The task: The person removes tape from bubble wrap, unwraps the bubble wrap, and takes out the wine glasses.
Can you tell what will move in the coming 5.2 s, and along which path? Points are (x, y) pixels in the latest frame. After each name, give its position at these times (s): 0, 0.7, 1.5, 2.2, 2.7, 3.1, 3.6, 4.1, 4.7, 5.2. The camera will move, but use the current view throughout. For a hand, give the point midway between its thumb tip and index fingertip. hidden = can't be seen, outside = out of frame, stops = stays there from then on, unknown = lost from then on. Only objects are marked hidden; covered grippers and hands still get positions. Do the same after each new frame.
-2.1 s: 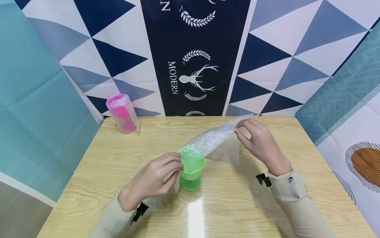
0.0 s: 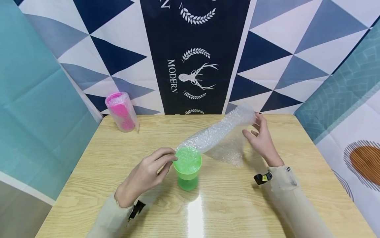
clear bubble wrap sheet: (213, 139) (214, 138) (212, 137) (213, 137) (210, 135) (204, 135) (201, 136) (200, 136) (201, 133) (199, 131)
left hand: (180, 160) (177, 156) (170, 150) (176, 155) (165, 145) (161, 133) (159, 121) (153, 117) (156, 114) (164, 136)
right hand: (257, 120) (259, 121) (258, 122) (257, 123) (259, 120) (257, 119) (254, 118) (260, 113) (263, 109) (257, 109)

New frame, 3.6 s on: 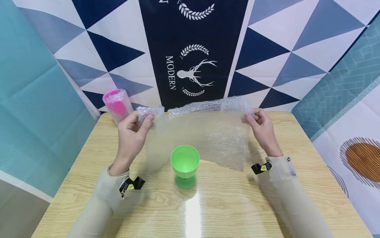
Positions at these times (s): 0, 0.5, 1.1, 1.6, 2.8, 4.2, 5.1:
clear bubble wrap sheet: (200, 132) (199, 132) (200, 130) (198, 128) (200, 147) (207, 143) (213, 142)
left hand: (157, 117) (152, 114) (154, 110) (162, 133) (167, 150) (173, 159) (178, 158)
right hand: (253, 115) (258, 110) (261, 106) (256, 106) (241, 131) (225, 158) (222, 155)

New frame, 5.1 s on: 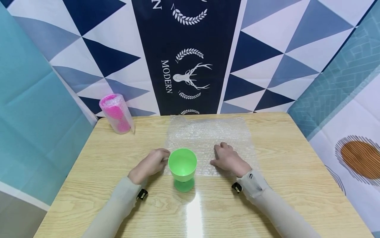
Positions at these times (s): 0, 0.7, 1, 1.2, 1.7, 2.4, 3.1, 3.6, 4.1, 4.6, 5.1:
clear bubble wrap sheet: (210, 144) (221, 143) (227, 143) (232, 143) (240, 143) (253, 141) (258, 140) (261, 140) stops
right hand: (219, 157) (232, 153) (237, 153) (240, 152) (250, 152) (265, 151) (269, 149) (272, 148) stops

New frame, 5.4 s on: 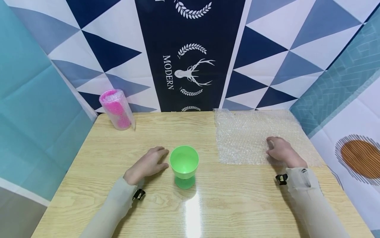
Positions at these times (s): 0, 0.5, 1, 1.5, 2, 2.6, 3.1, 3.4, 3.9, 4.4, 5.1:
green plastic wine glass: (185, 168) (185, 168) (185, 168) (184, 168) (184, 168) (185, 168) (184, 167) (183, 166) (181, 161) (180, 156) (175, 147)
left hand: (174, 158) (183, 165) (190, 171) (193, 174) (194, 174) (194, 174) (193, 173) (191, 171) (189, 166) (188, 162) (184, 154)

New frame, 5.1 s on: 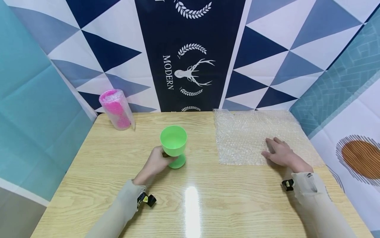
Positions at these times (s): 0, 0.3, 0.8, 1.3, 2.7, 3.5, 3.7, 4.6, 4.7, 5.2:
green plastic wine glass: (175, 147) (172, 145) (170, 143) (170, 142) (169, 140) (171, 136) (170, 136) (169, 129) (169, 129) (167, 127)
left hand: (184, 154) (182, 152) (181, 149) (180, 149) (179, 146) (179, 144) (179, 142) (178, 136) stops

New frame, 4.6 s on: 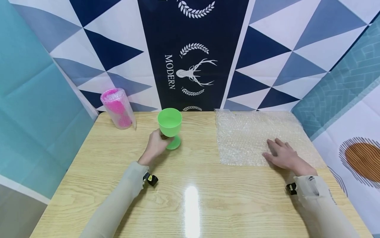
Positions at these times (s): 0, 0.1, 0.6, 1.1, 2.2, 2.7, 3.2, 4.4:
green plastic wine glass: (170, 129) (170, 128) (168, 126) (168, 127) (167, 126) (167, 124) (167, 123) (164, 115)
left hand: (179, 135) (178, 135) (177, 133) (177, 134) (176, 133) (176, 131) (176, 130) (174, 122)

